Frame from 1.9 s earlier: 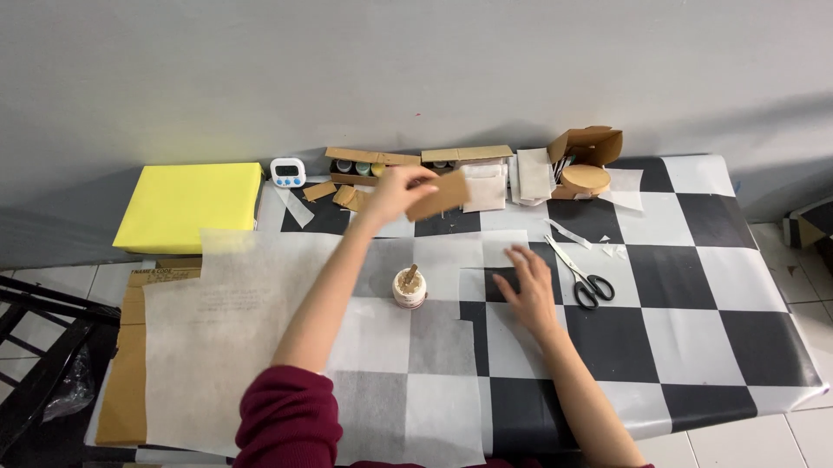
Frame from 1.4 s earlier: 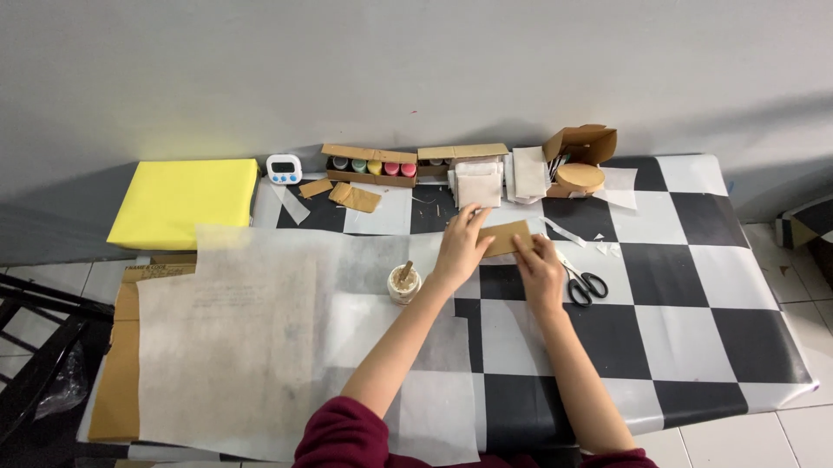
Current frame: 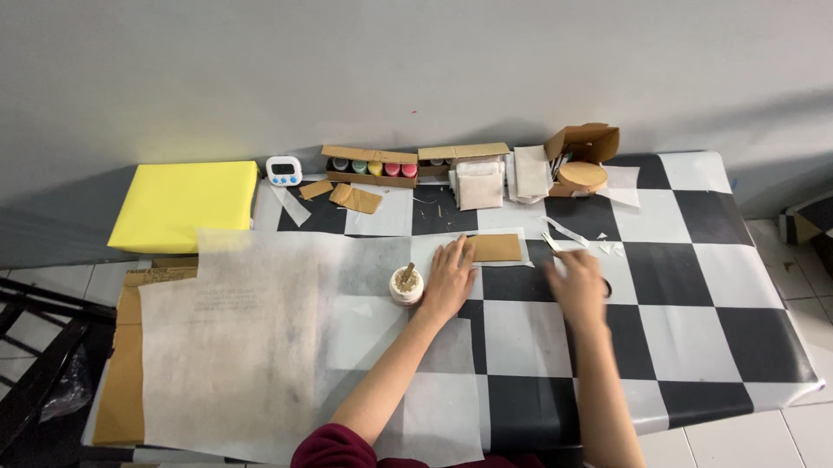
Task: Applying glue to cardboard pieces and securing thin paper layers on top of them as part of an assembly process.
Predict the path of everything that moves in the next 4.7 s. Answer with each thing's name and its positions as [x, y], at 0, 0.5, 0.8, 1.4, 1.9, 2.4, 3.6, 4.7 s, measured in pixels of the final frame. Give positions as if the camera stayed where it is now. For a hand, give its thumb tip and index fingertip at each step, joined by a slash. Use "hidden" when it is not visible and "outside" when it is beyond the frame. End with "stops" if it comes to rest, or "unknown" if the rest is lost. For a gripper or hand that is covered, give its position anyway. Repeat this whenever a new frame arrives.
black-handled scissors: [561, 256] [570, 275] [574, 293] [476, 326] [445, 301] [424, 281] [419, 280] [428, 281]
left hand: [475, 270]/[474, 247] [452, 326]/[457, 312] [452, 328]/[458, 313] [455, 326]/[457, 314] stops
right hand: [549, 264]/[554, 255] [585, 299]/[600, 290] [593, 322]/[606, 312] [506, 317]/[500, 349] [476, 304]/[479, 333] [460, 291]/[466, 317] [452, 285]/[458, 308] [452, 272]/[455, 297]

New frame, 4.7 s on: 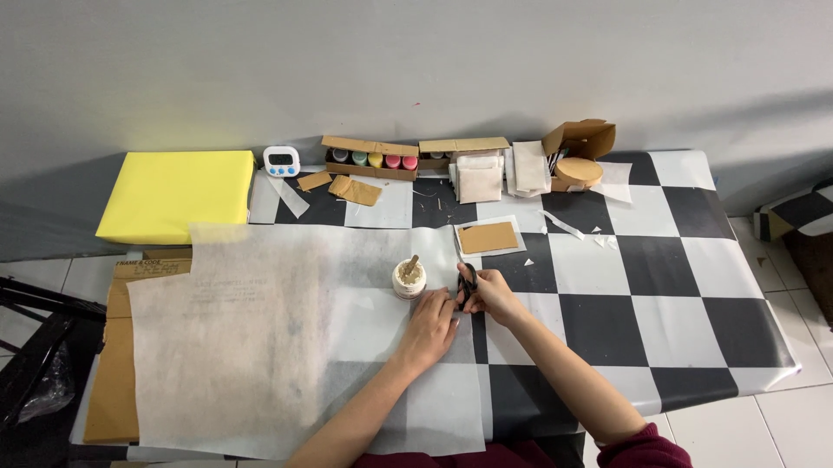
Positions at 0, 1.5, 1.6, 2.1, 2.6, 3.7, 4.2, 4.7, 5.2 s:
brown cardboard rectangle: [488, 237] [500, 249] [501, 254] [503, 256] [506, 256] [502, 264] stops
black-handled scissors: [463, 265] [605, 276] [620, 284] stops
small piece of thin white paper: [492, 251] [492, 251] [492, 251] [507, 241] [509, 240] [502, 253] [502, 253] [505, 255] [501, 265]
left hand: [457, 321]/[454, 306] [508, 289]/[497, 256] [507, 294]/[498, 262] [492, 281]/[482, 251] [490, 277]/[477, 249] [469, 274]/[475, 249] [466, 277]/[476, 249] [493, 283]/[500, 267] [428, 300]/[386, 264]
right hand: [455, 265]/[457, 289] [592, 271]/[603, 272] [559, 268]/[564, 260] [510, 269]/[507, 242] [510, 272]/[510, 239] [505, 281]/[506, 248] stops

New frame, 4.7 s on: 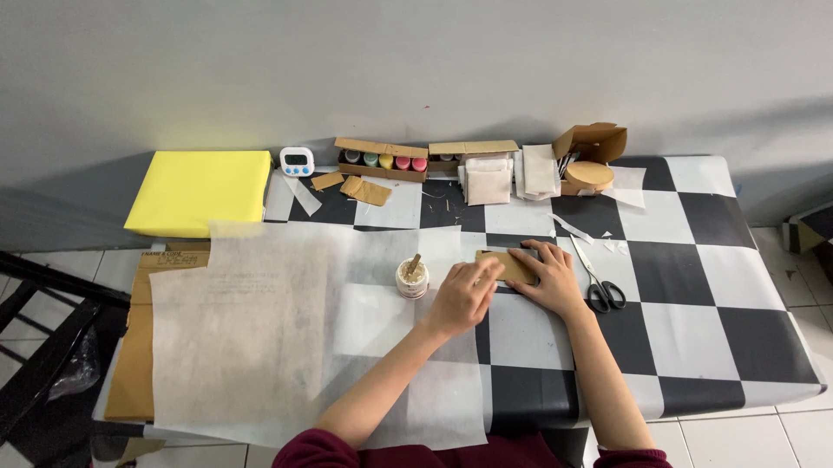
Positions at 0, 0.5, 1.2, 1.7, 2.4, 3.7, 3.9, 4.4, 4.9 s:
white glue jar: [413, 278] [413, 279] [429, 271] [468, 278] [470, 278] [465, 273] [462, 271] [445, 259] [420, 249]
wooden glue spreader stick: [414, 264] [414, 264] [432, 260] [477, 273] [487, 274] [493, 270] [499, 270] [521, 260] [528, 262]
left hand: [495, 283]/[503, 268] [431, 297]/[391, 261] [447, 283]/[421, 250] [485, 289]/[465, 257] [489, 291]/[468, 256] [485, 287]/[459, 254] [483, 284]/[457, 252] [466, 270]/[438, 244] [439, 257]/[403, 234]
right hand: [508, 284]/[511, 252] [508, 280]/[510, 248] [510, 272]/[522, 233] [477, 273]/[479, 271] [488, 276]/[491, 280] [508, 271]/[508, 279] [522, 272]/[522, 283] [560, 268]/[556, 275] [556, 276]/[551, 269]

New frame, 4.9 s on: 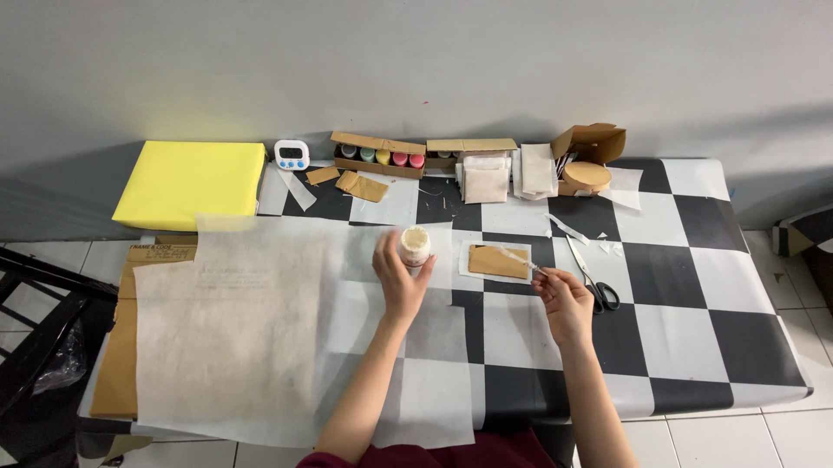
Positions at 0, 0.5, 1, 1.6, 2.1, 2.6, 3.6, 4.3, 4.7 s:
wooden glue spreader stick: [522, 261] [506, 257] [500, 256] [499, 260] [502, 255] [499, 262] [502, 260] [498, 272] [500, 254]
left hand: [433, 256]/[397, 232] [460, 292]/[470, 272] [460, 292]/[475, 272] [459, 293]/[473, 271] [459, 292]/[473, 271] [460, 292]/[471, 273] [491, 298]/[498, 276] [487, 298]/[498, 282] [483, 300]/[497, 277]
right hand: [550, 276]/[545, 269] [536, 269]/[530, 260] [526, 264]/[519, 255] [527, 269]/[520, 261] [531, 264]/[524, 255] [526, 273]/[518, 265] [530, 264]/[521, 256] [527, 273]/[518, 267] [528, 262]/[519, 255]

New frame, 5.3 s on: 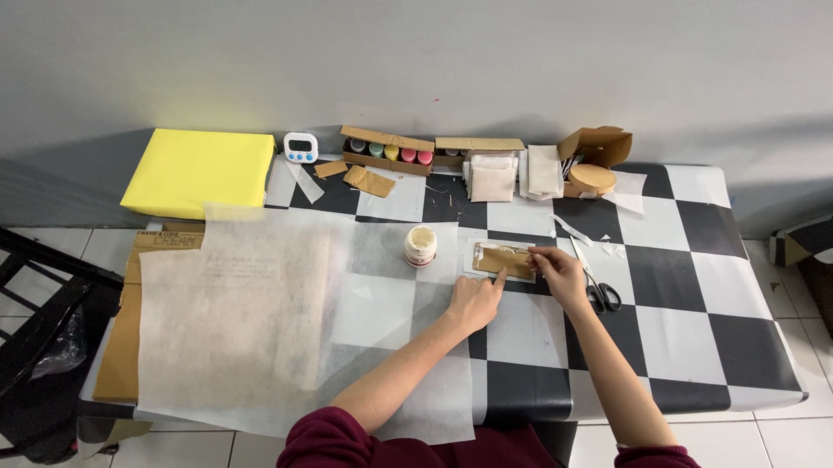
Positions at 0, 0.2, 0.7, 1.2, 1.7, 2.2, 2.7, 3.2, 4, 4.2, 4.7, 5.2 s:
wooden glue spreader stick: [512, 251] [505, 256] [507, 255] [504, 264] [504, 252] [504, 268] [505, 251] [504, 267] [506, 265] stops
right hand: [537, 256]/[528, 251] [532, 263]/[524, 258] [536, 261]/[528, 255] [529, 272]/[522, 267] [530, 260]/[523, 254] [532, 271]/[525, 268] [534, 257]/[526, 251] [534, 269]/[525, 264] [537, 270]/[527, 263] [538, 270]/[527, 265] [534, 266]/[525, 260] [540, 263]/[530, 257]

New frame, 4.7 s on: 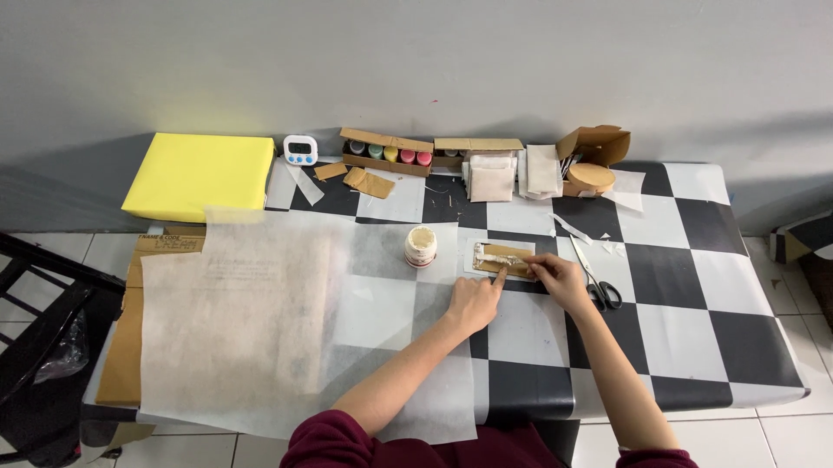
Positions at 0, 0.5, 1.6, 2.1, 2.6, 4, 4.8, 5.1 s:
wooden glue spreader stick: [504, 260] [510, 261] [423, 237] [422, 239] [419, 234] [514, 247] stops
left hand: [487, 297]/[502, 275] [488, 297]/[501, 278] [484, 293]/[485, 305] [482, 292]/[486, 304] [484, 293]/[487, 301] [488, 295]/[502, 275] stops
right hand: [534, 265]/[525, 260] [540, 262]/[530, 257] [426, 234]/[428, 236] [425, 231]/[426, 231] [425, 229]/[423, 228] [541, 249]/[535, 244] [541, 250]/[534, 246] [543, 255]/[537, 252]

